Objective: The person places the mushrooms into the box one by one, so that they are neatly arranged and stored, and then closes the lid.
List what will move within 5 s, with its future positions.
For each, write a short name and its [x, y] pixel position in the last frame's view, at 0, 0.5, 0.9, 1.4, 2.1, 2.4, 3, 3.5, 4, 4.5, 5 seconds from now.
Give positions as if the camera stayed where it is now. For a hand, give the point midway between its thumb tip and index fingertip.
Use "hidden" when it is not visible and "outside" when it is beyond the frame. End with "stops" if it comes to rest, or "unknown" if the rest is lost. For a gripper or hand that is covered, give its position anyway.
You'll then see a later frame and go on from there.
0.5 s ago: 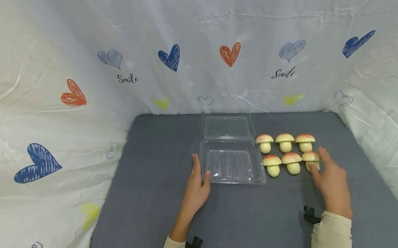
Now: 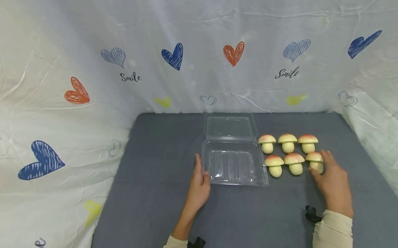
yellow toy mushroom with red cap: [315, 162] [318, 162] [313, 154] [287, 149] [248, 150] [237, 151] [224, 153] [219, 153] [217, 154] stops
right hand: [317, 160] [321, 162] [316, 155] [290, 151] [250, 152] [239, 153] [225, 155] [220, 155] [218, 156] [215, 156] [215, 156]

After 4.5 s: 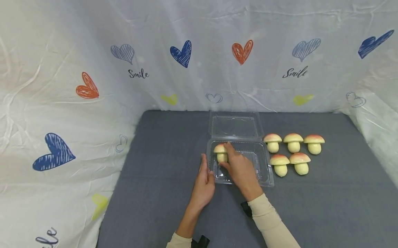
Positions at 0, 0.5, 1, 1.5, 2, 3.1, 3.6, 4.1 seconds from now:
right hand: [221, 154] [220, 154] [222, 153] [242, 143] [275, 136] [307, 149] [304, 157] [301, 161]

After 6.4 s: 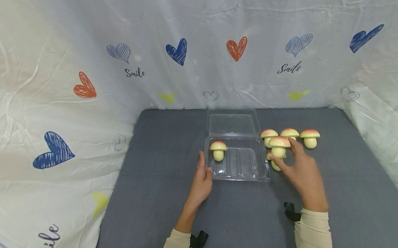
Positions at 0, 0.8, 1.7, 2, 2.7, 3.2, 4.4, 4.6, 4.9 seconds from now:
yellow toy mushroom with red cap: [279, 147] [254, 146] [240, 149] [239, 150] [237, 150] stops
right hand: [280, 147] [254, 148] [240, 151] [239, 152] [237, 152] [236, 153] [240, 151] [245, 148] [264, 142]

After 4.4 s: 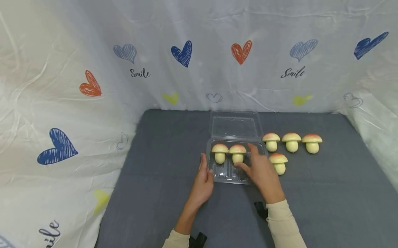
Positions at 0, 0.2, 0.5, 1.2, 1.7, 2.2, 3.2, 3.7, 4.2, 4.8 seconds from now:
yellow toy mushroom with red cap: [279, 163] [279, 163] [279, 163] [279, 163] [279, 163] [279, 163] [280, 164] [282, 163] [283, 160] [280, 155]
right hand: [242, 154] [247, 151] [266, 145] [284, 153] [279, 158] [278, 162] [280, 163] [283, 162] [285, 158] [281, 154]

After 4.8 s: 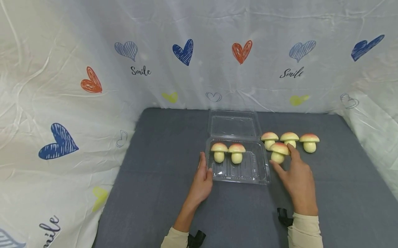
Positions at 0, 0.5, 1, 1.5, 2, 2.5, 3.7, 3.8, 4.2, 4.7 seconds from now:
yellow toy mushroom with red cap: [279, 153] [272, 150] [266, 150] [259, 150] [254, 151] [252, 151] [250, 152] stops
right hand: [279, 153] [273, 152] [267, 152] [260, 152] [254, 152] [251, 152] [248, 152] stops

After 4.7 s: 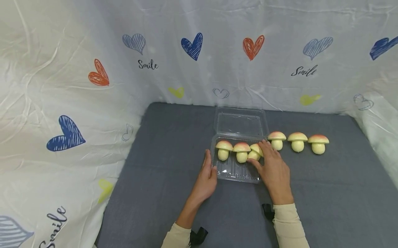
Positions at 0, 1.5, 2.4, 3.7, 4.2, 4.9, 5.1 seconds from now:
right hand: [253, 152] [298, 140] [318, 141] [326, 144] [323, 144] stops

